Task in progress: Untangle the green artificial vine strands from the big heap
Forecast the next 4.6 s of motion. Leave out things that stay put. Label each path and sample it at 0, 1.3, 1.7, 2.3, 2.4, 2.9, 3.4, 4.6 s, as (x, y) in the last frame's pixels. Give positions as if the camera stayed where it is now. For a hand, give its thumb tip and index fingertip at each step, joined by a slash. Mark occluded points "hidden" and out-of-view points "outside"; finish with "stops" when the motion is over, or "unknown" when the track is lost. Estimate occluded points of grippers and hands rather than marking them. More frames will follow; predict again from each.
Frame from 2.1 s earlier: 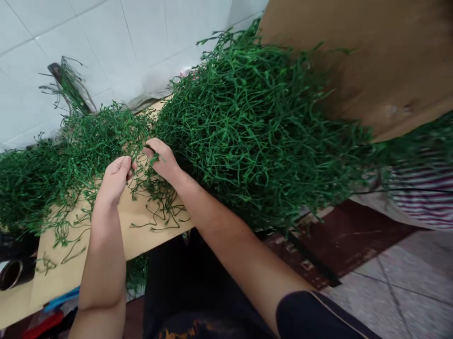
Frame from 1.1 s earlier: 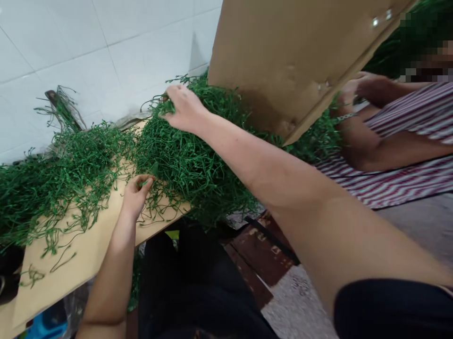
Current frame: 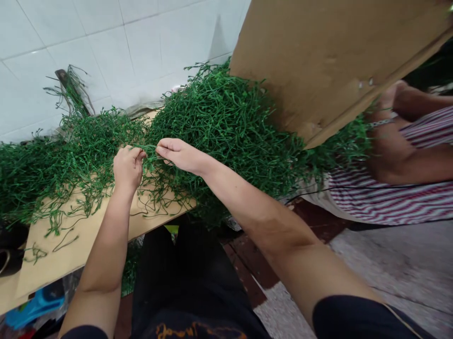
small bunch of green vine strands: (151, 154) (174, 149) (174, 150) (174, 148) (175, 149) (172, 152) (183, 134) (154, 170)
left hand: (143, 153)/(144, 161) (172, 157)/(173, 163) (162, 164)/(164, 168) (155, 174)/(156, 169) (153, 168)/(153, 166) (163, 162)/(163, 172) (165, 193)/(166, 204) (146, 170)/(151, 175)
right hand: (154, 150)/(162, 158) (173, 148)/(176, 155) (179, 134)/(182, 144) (178, 121)/(178, 133) (174, 128)/(175, 139) (172, 139)/(175, 147) (183, 111)/(178, 122) (151, 171)/(161, 176)

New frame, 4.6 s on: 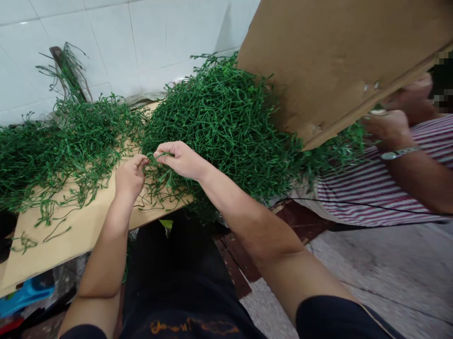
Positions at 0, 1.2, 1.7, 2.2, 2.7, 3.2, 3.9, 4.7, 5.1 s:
small bunch of green vine strands: (153, 161) (161, 155) (196, 120) (167, 140) (170, 148) (162, 147) (180, 127) (175, 136) (161, 137)
left hand: (144, 161)/(149, 166) (151, 163)/(155, 166) (159, 177)/(162, 180) (164, 142)/(167, 143) (171, 155)/(173, 165) (165, 153)/(165, 166) (161, 164)/(161, 160) (175, 147)/(168, 161) (142, 156)/(143, 170)
right hand: (150, 161)/(160, 167) (162, 150)/(174, 154) (190, 99)/(198, 115) unknown

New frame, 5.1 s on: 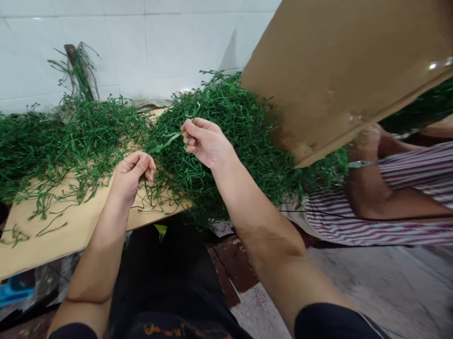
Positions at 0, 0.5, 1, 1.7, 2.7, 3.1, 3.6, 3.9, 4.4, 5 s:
tangled clump of green vine strands: hidden hidden (94, 169) (104, 144) (144, 138) (144, 146) (147, 154) (146, 160) (144, 168) (155, 163)
left hand: (152, 156)/(150, 170) (54, 256)/(63, 250) (90, 161)/(85, 163) (111, 142)/(102, 150) (78, 156)/(75, 158) (140, 162)/(130, 144) (139, 149)/(142, 146) (140, 151)/(142, 144) (131, 131)/(126, 149) (150, 136)/(146, 151)
right hand: (182, 115)/(188, 128) (115, 267)/(109, 258) (121, 250)/(122, 251) (118, 169)/(120, 160) (158, 138)/(154, 136) (155, 139)/(152, 140) (152, 154)/(149, 142) (147, 159)/(151, 157) (143, 174)/(162, 180) (150, 171)/(159, 173)

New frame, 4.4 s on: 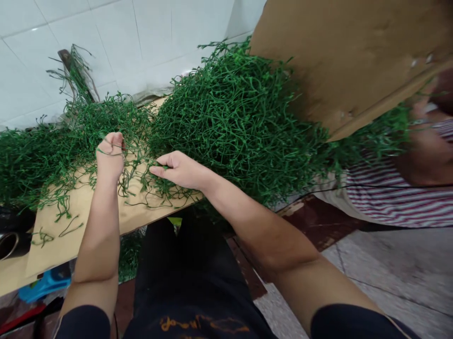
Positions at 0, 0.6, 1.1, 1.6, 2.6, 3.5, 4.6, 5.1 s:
tangled clump of green vine strands: (145, 167) (155, 160) (164, 162) (187, 159) (178, 156) (187, 151) (169, 132) (186, 112)
left hand: (128, 130)/(126, 149) (148, 132)/(146, 149) (157, 131)/(151, 150) (136, 126)/(136, 131) (147, 121)/(144, 137) (172, 142)/(173, 144) (173, 161)/(162, 179) (166, 155)/(155, 140)
right hand: (143, 173)/(164, 177) (150, 169)/(160, 170) (158, 163)/(171, 169) (183, 150)/(195, 160) (173, 154)/(191, 164) (186, 136)/(187, 156) (166, 123)/(172, 129) (177, 99)/(182, 112)

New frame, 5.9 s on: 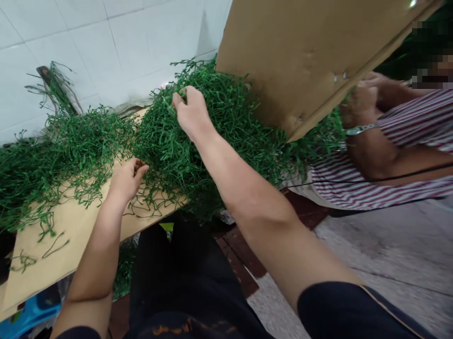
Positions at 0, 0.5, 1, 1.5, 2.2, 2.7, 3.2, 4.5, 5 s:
tangled clump of green vine strands: (178, 102) (172, 98) (178, 95) (175, 106) (173, 100) (167, 114) (179, 93) (175, 73) (176, 96)
left hand: (148, 169)/(143, 173) (159, 159)/(159, 171) (152, 168)/(140, 156) (168, 177)/(163, 191) (138, 173)/(135, 170) (156, 160)/(155, 173) (140, 170)/(141, 173) (157, 173)/(141, 158) (163, 164)/(163, 183)
right hand: (175, 87)/(174, 104) (165, 93)/(167, 103) (170, 75)/(171, 97) (170, 88)/(169, 105) (168, 83)/(170, 93) (156, 100)/(160, 110) (175, 79)/(179, 89) (177, 43)/(180, 63) (178, 66)/(174, 85)

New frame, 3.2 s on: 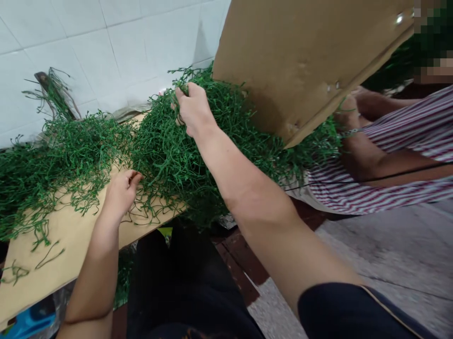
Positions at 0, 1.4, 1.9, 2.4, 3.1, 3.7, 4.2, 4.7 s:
tangled clump of green vine strands: (178, 101) (174, 81) (176, 104) (163, 117) (151, 128) (162, 137) (154, 161) (148, 174)
left hand: (139, 176)/(139, 179) (155, 180)/(139, 164) (161, 172)/(162, 191) (150, 172)/(145, 168) (148, 178)/(148, 198) (144, 177)/(144, 182) (141, 174)/(143, 175) (131, 171)/(135, 174)
right hand: (174, 87)/(178, 97) (176, 53)/(179, 72) (178, 74)/(173, 93) unknown

